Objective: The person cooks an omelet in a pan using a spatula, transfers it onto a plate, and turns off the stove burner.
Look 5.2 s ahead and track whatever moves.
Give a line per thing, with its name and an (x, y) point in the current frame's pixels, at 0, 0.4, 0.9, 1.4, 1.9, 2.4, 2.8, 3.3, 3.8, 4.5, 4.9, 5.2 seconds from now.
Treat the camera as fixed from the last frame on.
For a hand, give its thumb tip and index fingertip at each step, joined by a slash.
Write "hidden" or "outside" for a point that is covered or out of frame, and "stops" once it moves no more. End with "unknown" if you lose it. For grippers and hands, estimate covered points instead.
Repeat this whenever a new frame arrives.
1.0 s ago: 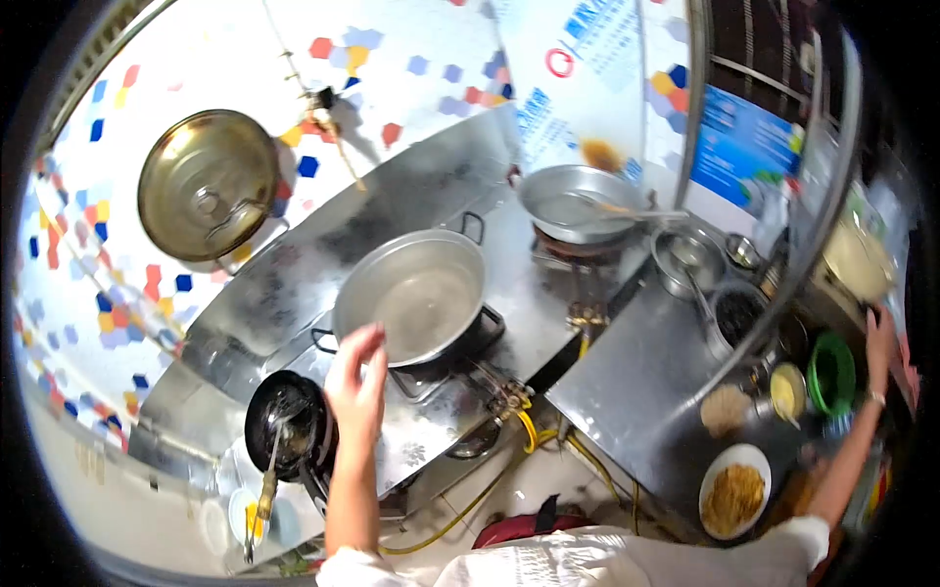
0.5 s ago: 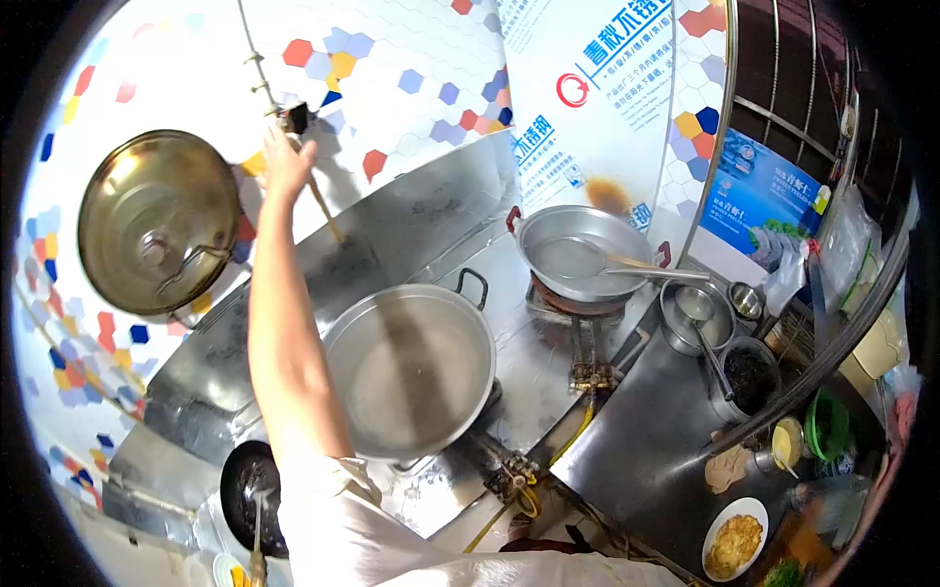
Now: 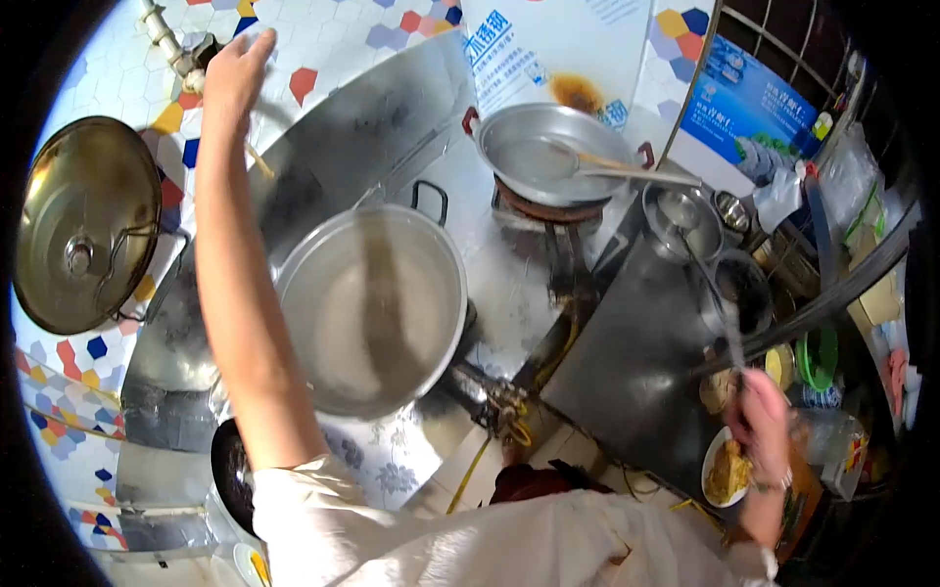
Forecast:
long black gas lighter: (736, 355) (570, 456) (578, 524) (538, 503) (533, 457) (475, 404) (442, 392) (437, 384) (570, 496) (880, 338) hidden hidden
black water tap handle: (206, 51) hidden hidden hidden hidden hidden hidden hidden hidden outside hidden hidden
left hand: (266, 38)/(250, 46) (523, 417)/(525, 405) (525, 497)/(535, 484) (502, 477)/(515, 473) (476, 447)/(484, 439) (481, 436)/(489, 438) (479, 435)/(487, 434) (490, 436)/(486, 436) (540, 484)/(555, 477) (667, 491)/(670, 484) (493, 464)/(497, 461) (479, 425)/(487, 428)
right hand: (752, 393)/(739, 377) (595, 465)/(571, 466) (597, 537)/(573, 537) (558, 514)/(551, 523) (545, 459)/(542, 469) (483, 404)/(484, 409) (447, 388)/(447, 396) (447, 381)/(449, 392) (593, 504)/(580, 505) (884, 364)/(887, 350) (820, 354)/(822, 343) (569, 420)/(563, 416)

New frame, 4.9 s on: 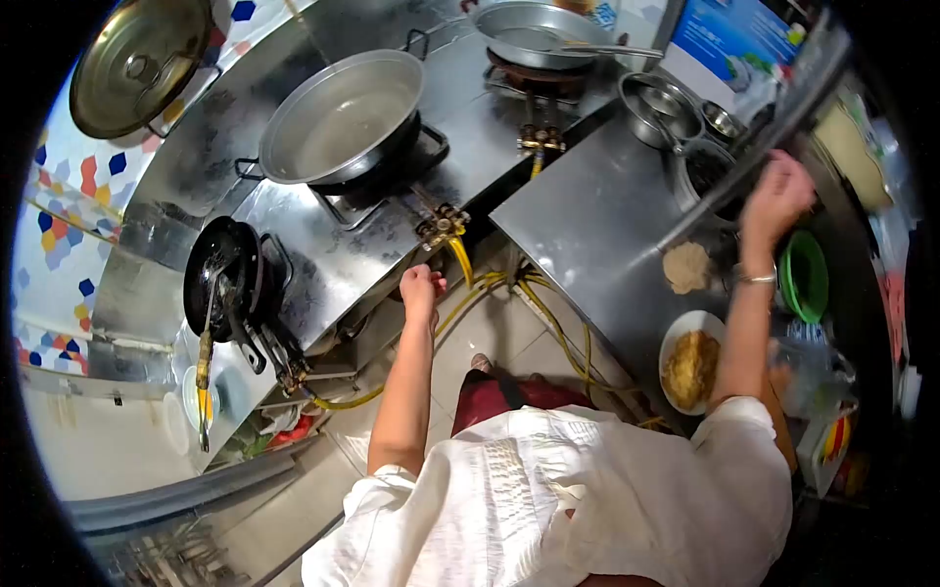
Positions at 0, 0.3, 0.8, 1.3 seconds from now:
left hand: (426, 262)/(432, 265) (427, 238)/(435, 246) stops
right hand: (772, 161)/(775, 155) (500, 211)/(497, 212) (465, 211)/(473, 235) (464, 209)/(466, 227)

